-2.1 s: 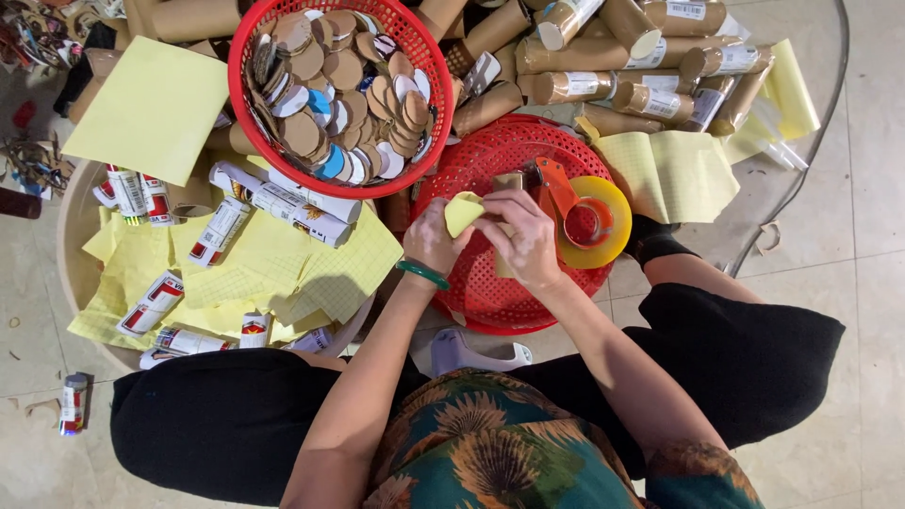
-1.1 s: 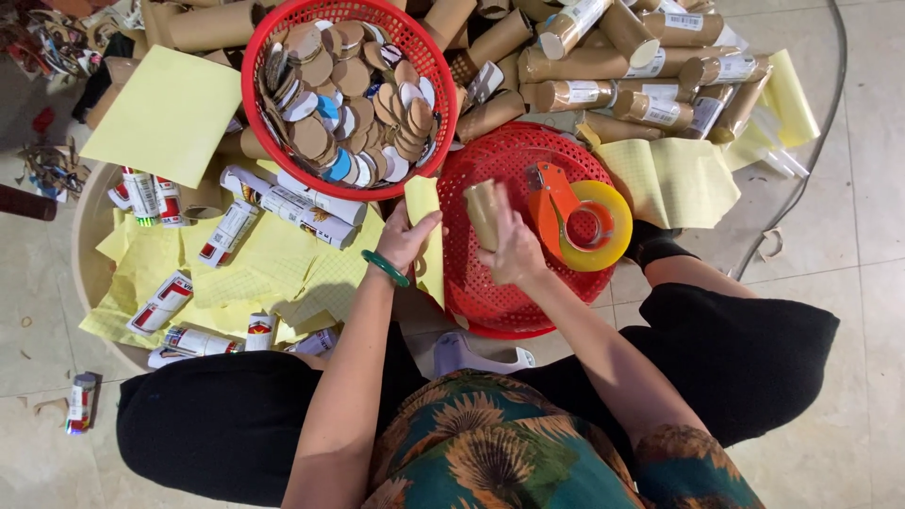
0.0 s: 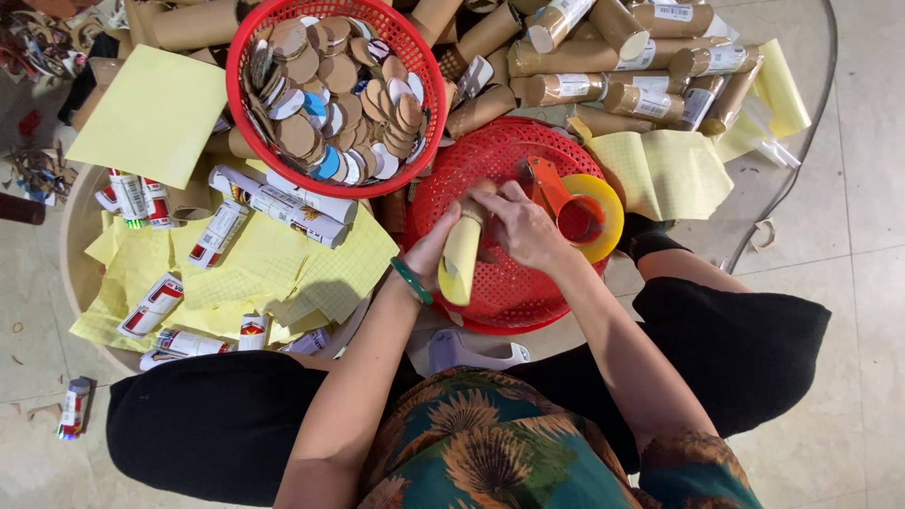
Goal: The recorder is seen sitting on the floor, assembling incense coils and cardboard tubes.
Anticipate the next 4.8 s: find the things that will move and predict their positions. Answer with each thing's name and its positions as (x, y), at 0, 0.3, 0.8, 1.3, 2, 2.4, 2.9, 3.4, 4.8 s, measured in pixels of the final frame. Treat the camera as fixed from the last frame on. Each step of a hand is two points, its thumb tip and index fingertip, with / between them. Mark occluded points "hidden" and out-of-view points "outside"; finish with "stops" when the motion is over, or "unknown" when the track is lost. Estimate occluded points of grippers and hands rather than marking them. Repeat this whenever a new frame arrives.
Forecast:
rolled yellow paper bundle: (460, 262) (489, 191) (486, 212) (490, 225) (485, 209) (482, 208) (471, 213) (473, 196) (474, 218)
brown cardboard tube: (478, 206) (486, 219) (483, 216) (490, 226) (483, 214) (473, 213) (466, 217) (467, 206) (465, 219)
left hand: (460, 205)/(490, 220) (450, 196)/(459, 205) (490, 209)/(480, 182) (472, 200)/(490, 194) (486, 210)/(485, 190) (441, 179)/(460, 173) (430, 188)/(443, 182) (418, 135)/(420, 116) (397, 145)/(392, 137)
right hand: (493, 230)/(475, 191) (478, 243)/(486, 195) (487, 249)/(491, 188) (490, 218)/(491, 200) (498, 203)/(499, 194) (497, 200)/(498, 187) (469, 207)/(480, 192) (478, 203)/(490, 181) (470, 209)/(476, 194)

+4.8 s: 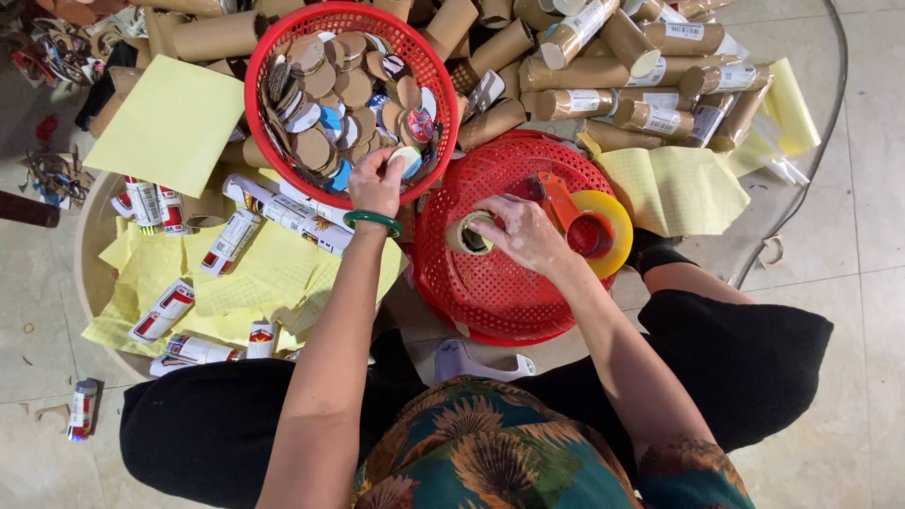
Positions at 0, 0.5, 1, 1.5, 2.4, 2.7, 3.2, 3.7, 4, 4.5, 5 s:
white and blue cardboard disc: (404, 161) (476, 229) (478, 229) (474, 228) (474, 228) (474, 228) (476, 227) (477, 233) (466, 235) (466, 228) (472, 237)
orange tape dispenser with yellow tape: (584, 228) (574, 226) (575, 225) (569, 209) (599, 305) (555, 291) (539, 278) (541, 279) (536, 284) (551, 267) (559, 266)
left hand: (401, 159)/(396, 151) (466, 218)/(464, 208) (469, 211)/(463, 208) (461, 179)/(457, 173) (432, 167)/(433, 170) (438, 205)/(434, 208) (473, 258)/(488, 193) (472, 258)/(490, 207) (494, 248)/(458, 208) (466, 255)/(471, 204) (466, 267)/(472, 199)
right hand: (473, 225)/(478, 210) (541, 224)/(559, 209) (529, 248)/(573, 204) (544, 249)/(586, 193) (620, 338)/(612, 274) (558, 310)/(562, 264) (544, 295)/(549, 245) (542, 297)/(545, 248) (532, 305)/(540, 250) (538, 293)/(551, 236) (558, 290)/(567, 232)

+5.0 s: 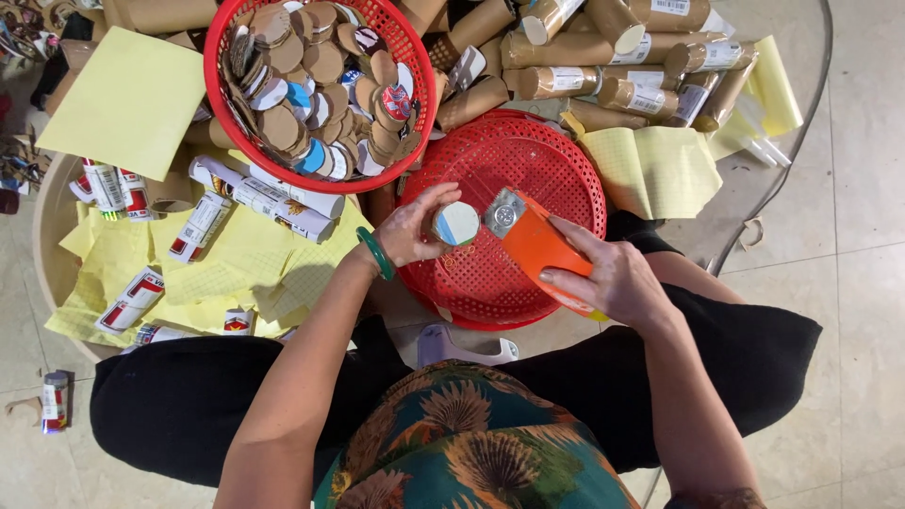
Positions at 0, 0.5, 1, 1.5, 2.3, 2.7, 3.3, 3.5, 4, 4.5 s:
white and blue cardboard disc: (457, 223) (455, 219) (455, 214) (455, 210) (468, 222) (435, 212) (421, 189) hidden hidden hidden
orange tape dispenser with yellow tape: (546, 254) (540, 265) (546, 265) (610, 261) (543, 267) (548, 228) (534, 237) stops
left hand: (450, 255)/(456, 183) (469, 203)/(465, 160) (474, 201)/(486, 206) (399, 180)/(395, 185) (488, 216)/(472, 197) (462, 206)/(441, 188) (439, 184)/(422, 173) (462, 191)/(429, 184) (444, 194)/(458, 191) (410, 181)/(410, 171)
right hand: (544, 280)/(554, 219) (571, 304)/(556, 232) (575, 306)/(559, 229) (625, 284)/(599, 229) (535, 283)/(524, 229) (509, 264)/(524, 204) (463, 283)/(485, 224) (472, 280)/(496, 225) (465, 267)/(467, 243) (458, 289)/(470, 224)

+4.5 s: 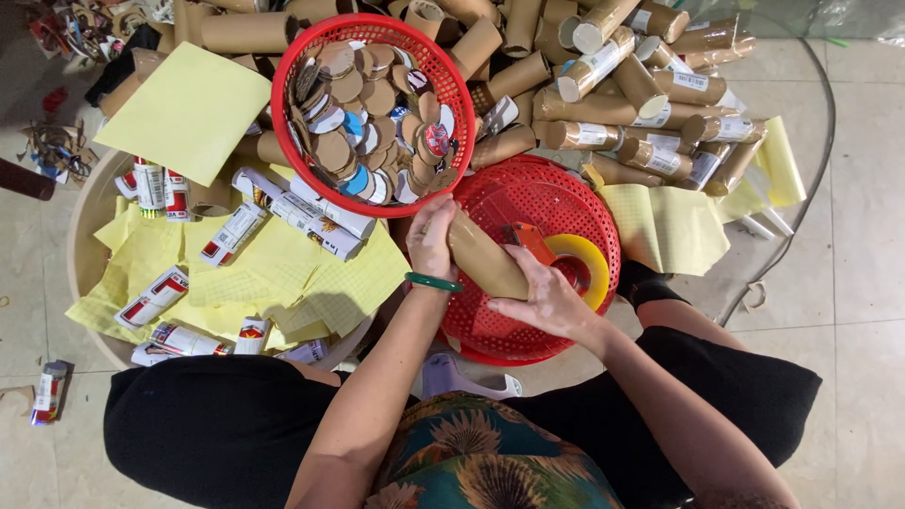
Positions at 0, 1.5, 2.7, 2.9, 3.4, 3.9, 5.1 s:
brown cardboard tube: (484, 256) (576, 190) (665, 26) stops
brown cardboard tube: hidden hidden hidden hidden (466, 143) (478, 157) (518, 185)
left hand: (449, 205)/(449, 196) (491, 217)/(500, 210) (486, 232)/(492, 238) (490, 230)/(492, 221) (479, 237)/(479, 225) (476, 235)/(481, 227) (419, 221)/(421, 217)
right hand: (491, 308)/(504, 249) (617, 220)/(610, 211) (535, 172)/(527, 163) (513, 163)/(508, 154) (466, 155)/(462, 127) (488, 170)/(489, 160) (499, 232)/(500, 221)

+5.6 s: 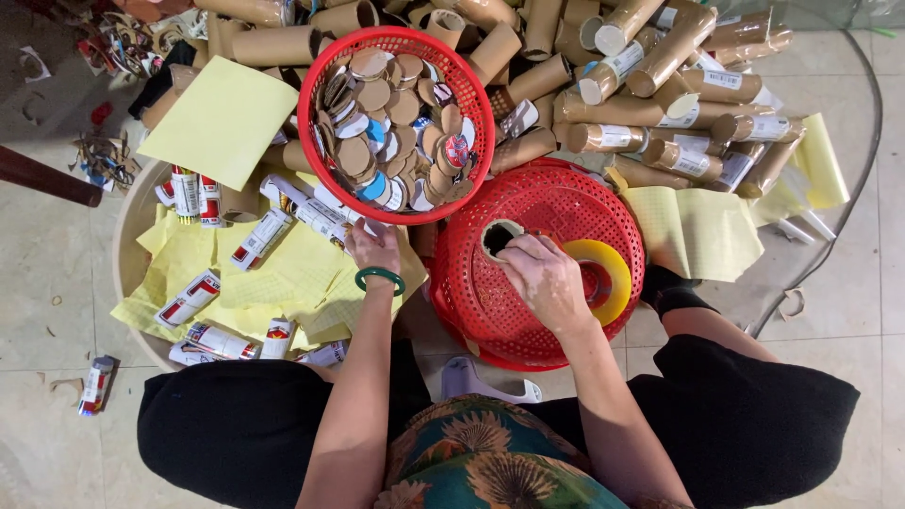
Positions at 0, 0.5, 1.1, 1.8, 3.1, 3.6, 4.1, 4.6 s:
brown cardboard tube: (499, 243) (486, 279) (513, 239) (524, 219) stops
white roll with black print: (339, 208) (347, 210) (457, 253) (503, 224) (545, 233) (535, 234) (491, 199) (492, 203)
left hand: (381, 226)/(361, 222) (382, 222)/(345, 225) (467, 272)/(464, 266) (482, 264)/(483, 251) (517, 271)/(504, 246) (508, 256)/(513, 245) (462, 222)/(475, 211) (482, 239)/(477, 211)
right hand: (501, 266)/(504, 255) (520, 253)/(520, 243) (512, 206)/(508, 186) (521, 281)/(566, 212) (546, 229)/(553, 231) (520, 263)/(510, 234) (563, 231)/(561, 223) (548, 234)/(548, 226)

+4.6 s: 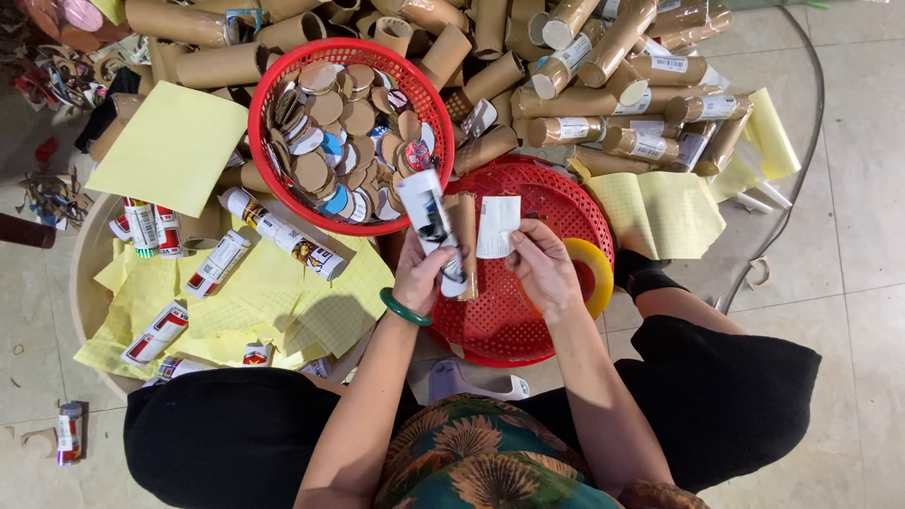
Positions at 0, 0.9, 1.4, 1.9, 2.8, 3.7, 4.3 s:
white roll with black print: (433, 232) (425, 239) (424, 235) (479, 249) (360, 219) (396, 246) (445, 262)
white shipping label: (498, 226) (458, 223) (481, 221) (489, 213) (433, 199) (470, 241) (473, 242)
white label backing paper: hidden hidden hidden hidden (717, 116) (821, 154) (821, 154)
left hand: (449, 249)/(442, 221) (456, 240)/(440, 228) (453, 240)/(413, 220) (476, 261)/(456, 239) (406, 233)/(393, 225) (424, 257)/(406, 253) (456, 279)/(431, 263)
right hand: (514, 238)/(514, 230) (483, 257)/(480, 255) (483, 256)/(482, 253) (484, 259)/(482, 242) (600, 199)/(595, 185) (486, 242)/(489, 227) (486, 245)/(491, 231)

